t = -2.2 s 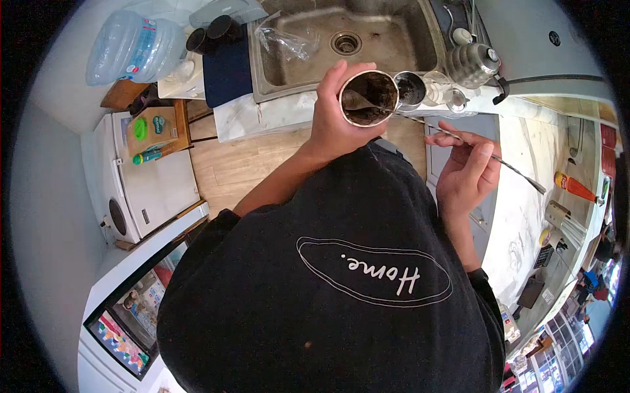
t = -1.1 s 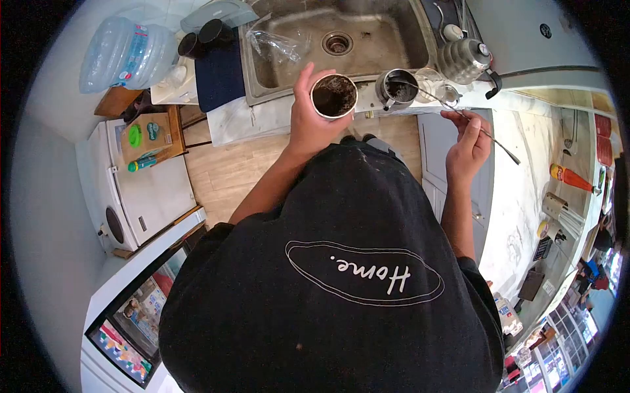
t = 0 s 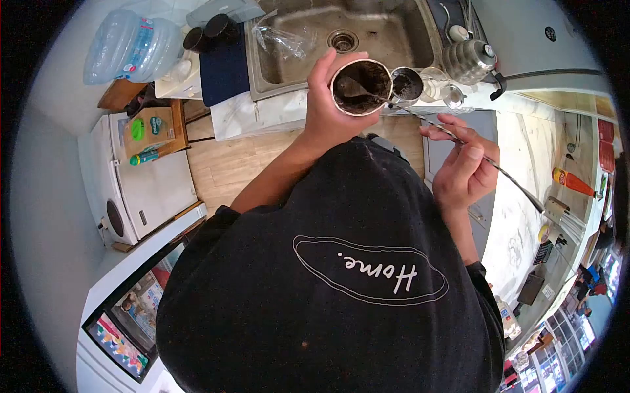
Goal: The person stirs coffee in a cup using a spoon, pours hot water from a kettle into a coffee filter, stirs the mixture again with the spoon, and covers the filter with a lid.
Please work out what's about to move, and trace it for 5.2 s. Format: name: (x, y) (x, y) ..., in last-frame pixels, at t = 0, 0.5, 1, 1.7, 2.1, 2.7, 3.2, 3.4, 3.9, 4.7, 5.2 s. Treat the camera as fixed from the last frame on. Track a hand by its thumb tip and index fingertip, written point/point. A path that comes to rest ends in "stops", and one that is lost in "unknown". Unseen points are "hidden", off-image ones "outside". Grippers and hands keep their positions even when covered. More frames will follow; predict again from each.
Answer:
white paper cup of coffee grounds: (361, 87) (350, 86) (340, 86) (335, 88) (337, 93) (362, 85) (366, 94) (372, 102) (389, 97) (407, 97) (415, 103)
long twisted metal bar spoon: (453, 136) (438, 134) (415, 133) (404, 138) (425, 121) (471, 117) (480, 106) (482, 111) (506, 103) (496, 131) (503, 133)
left hand: (381, 106)/(330, 49) (372, 104)/(315, 51) (367, 108)/(303, 52) (368, 113)/(292, 58) (360, 110)/(299, 60) (380, 103)/(341, 47) (383, 109)/(342, 61) (387, 117)/(349, 70) (405, 113)/(363, 60) (419, 114)/(375, 60) (424, 119)/(390, 67)
right hand: (473, 146)/(459, 127) (461, 147)/(446, 128) (431, 145)/(416, 125) (418, 147)/(406, 132) (462, 125)/(436, 121) (514, 130)/(494, 124) (505, 113)/(491, 109) (498, 114)/(483, 109) (543, 118)/(525, 109) (509, 137)/(494, 123) (507, 130)/(495, 121)

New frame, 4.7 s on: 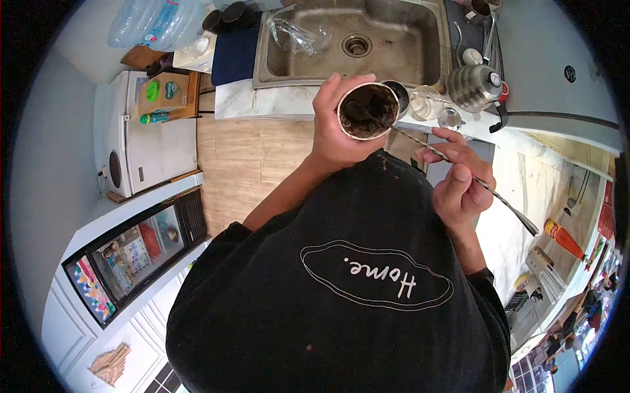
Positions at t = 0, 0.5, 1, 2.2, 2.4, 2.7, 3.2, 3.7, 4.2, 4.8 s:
white paper cup of coffee grounds: (368, 111) (376, 118) (385, 125) (346, 105) (350, 106) (363, 105) (375, 108) (382, 113) (372, 104) (350, 107)
long twisted metal bar spoon: (449, 160) (458, 164) (467, 141) (468, 128) (481, 131) (473, 153) (456, 164) (466, 155) (475, 136) (459, 134)
left hand: (386, 130)/(333, 71) (390, 135)/(345, 79) (395, 142)/(364, 83) (364, 118)/(312, 75) (368, 120)/(317, 75) (380, 120)/(328, 70) (392, 126)/(336, 68) (395, 128)/(348, 73) (386, 118)/(339, 65) (368, 121)/(322, 76)
right hand: (463, 170)/(450, 151) (463, 161)/(452, 150) (504, 148)/(484, 142) (489, 135)/(475, 127) (510, 144)/(493, 135) (494, 161)/(478, 149) (456, 163)/(448, 153) (480, 157)/(462, 147) (514, 156)/(496, 145) (468, 136)/(456, 131)

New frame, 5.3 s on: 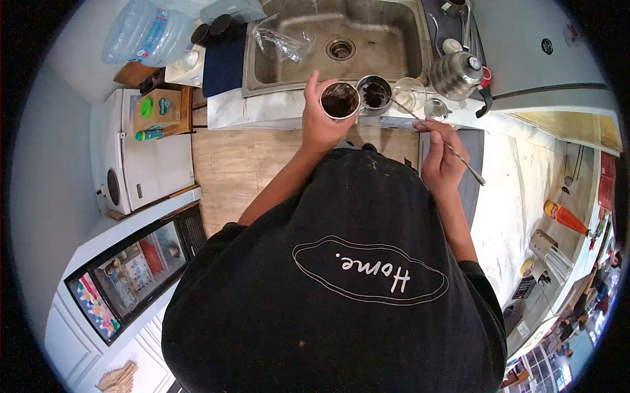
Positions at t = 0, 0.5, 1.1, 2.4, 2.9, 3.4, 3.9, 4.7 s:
white paper cup of coffee grounds: (340, 100) (334, 101) (335, 68) (462, 18) (457, 27) stops
long twisted metal bar spoon: (430, 130) (439, 128) (466, 102) (506, 15) (500, 21) stops
left hand: (358, 112)/(314, 72) (350, 115)/(307, 73) (345, 83)/(307, 23) (463, 22)/(472, 3) (457, 31)/(463, 12) (456, 34)/(467, 14) (453, 27)/(462, 7) (350, 48)/(337, 27)
right hand: (438, 130)/(428, 124) (450, 133)/(441, 127) (511, 120)/(487, 106) (518, 16)/(513, 15) (500, 19)/(495, 20) (492, 22)/(491, 26) (492, 31)/(494, 35) (474, 92)/(476, 102)

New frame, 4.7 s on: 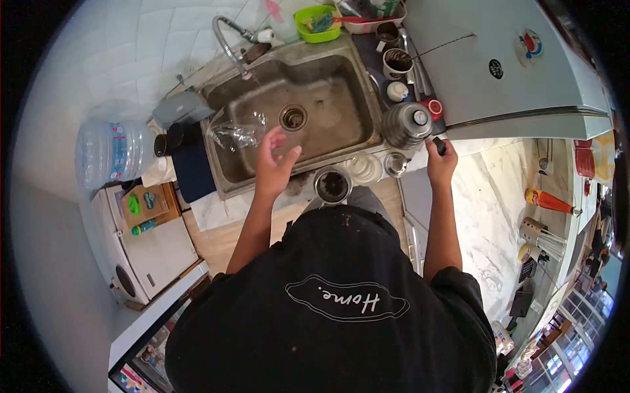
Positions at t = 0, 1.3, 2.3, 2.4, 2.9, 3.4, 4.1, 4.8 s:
steel gooseneck kettle with black handle: (408, 125) (407, 241) (410, 256) (408, 256) (407, 250) (401, 259) (403, 256) (406, 250)
left hand: (298, 149)/(280, 128) (319, 223)/(312, 202) (319, 215)/(315, 201) (318, 215)/(313, 201) (319, 222)/(315, 209) (321, 222)/(318, 208) (320, 222)/(316, 207) (318, 224)/(312, 204)
right hand: (427, 139)/(431, 147) (425, 257)/(437, 258) (426, 270)/(439, 274) (425, 270)/(437, 273) (424, 264)/(438, 266) (415, 271)/(431, 272) (417, 267)/(432, 269) (420, 262)/(435, 263)

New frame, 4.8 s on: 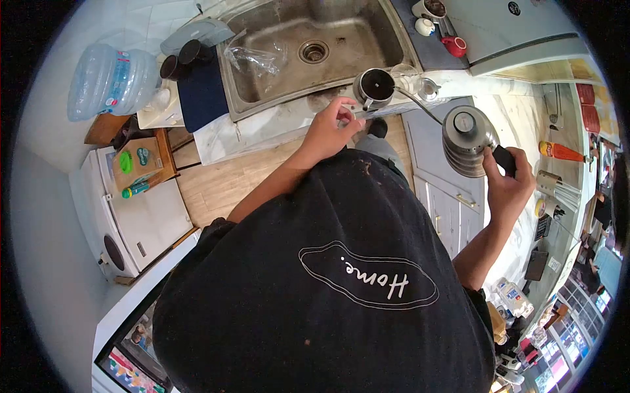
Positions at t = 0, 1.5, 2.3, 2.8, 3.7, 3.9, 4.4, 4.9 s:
steel gooseneck kettle with black handle: (470, 140) (468, 126) (471, 133) (470, 137) (465, 130) (470, 134) (461, 134) (467, 129)
left hand: (363, 123)/(354, 106) (365, 112)/(358, 98) (366, 111)/(360, 100) (366, 108)/(363, 99) (367, 109)/(362, 103) (366, 109)/(360, 105) (360, 109)/(356, 102) (357, 105)/(353, 96)

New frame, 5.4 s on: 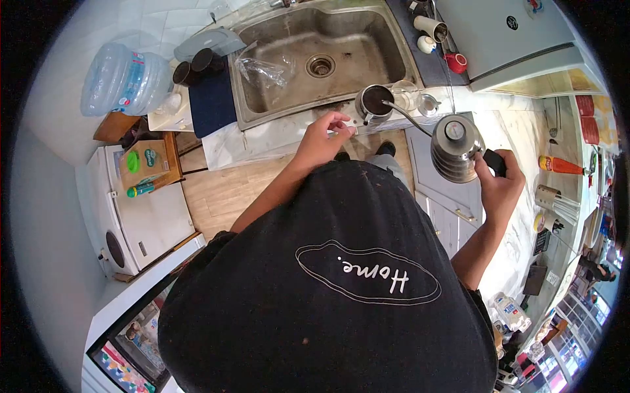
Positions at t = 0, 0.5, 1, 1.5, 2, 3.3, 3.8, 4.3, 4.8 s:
long twisted metal bar spoon: (450, 78) (450, 78) (450, 78) (450, 78) (450, 78) (450, 78) (450, 78) (447, 64) (458, 60)
steel gooseneck kettle with black handle: (458, 148) (454, 149) (489, 141) (496, 129) (493, 125) stops
left hand: (353, 131)/(346, 122) (351, 130)/(347, 119) (383, 110)/(378, 96) (466, 112)/(460, 97) (476, 112)/(471, 99) (467, 97)/(457, 86) (466, 76)/(453, 64) (428, 33)/(432, 20) (432, 30)/(439, 21)
right hand: (479, 155)/(490, 157) (487, 158)/(493, 163) (517, 159)/(519, 164) (518, 141)/(521, 145) (514, 136)/(516, 140) (522, 130)/(524, 127) (456, 96)/(458, 91) (452, 90)/(454, 86) (461, 86)/(463, 83)

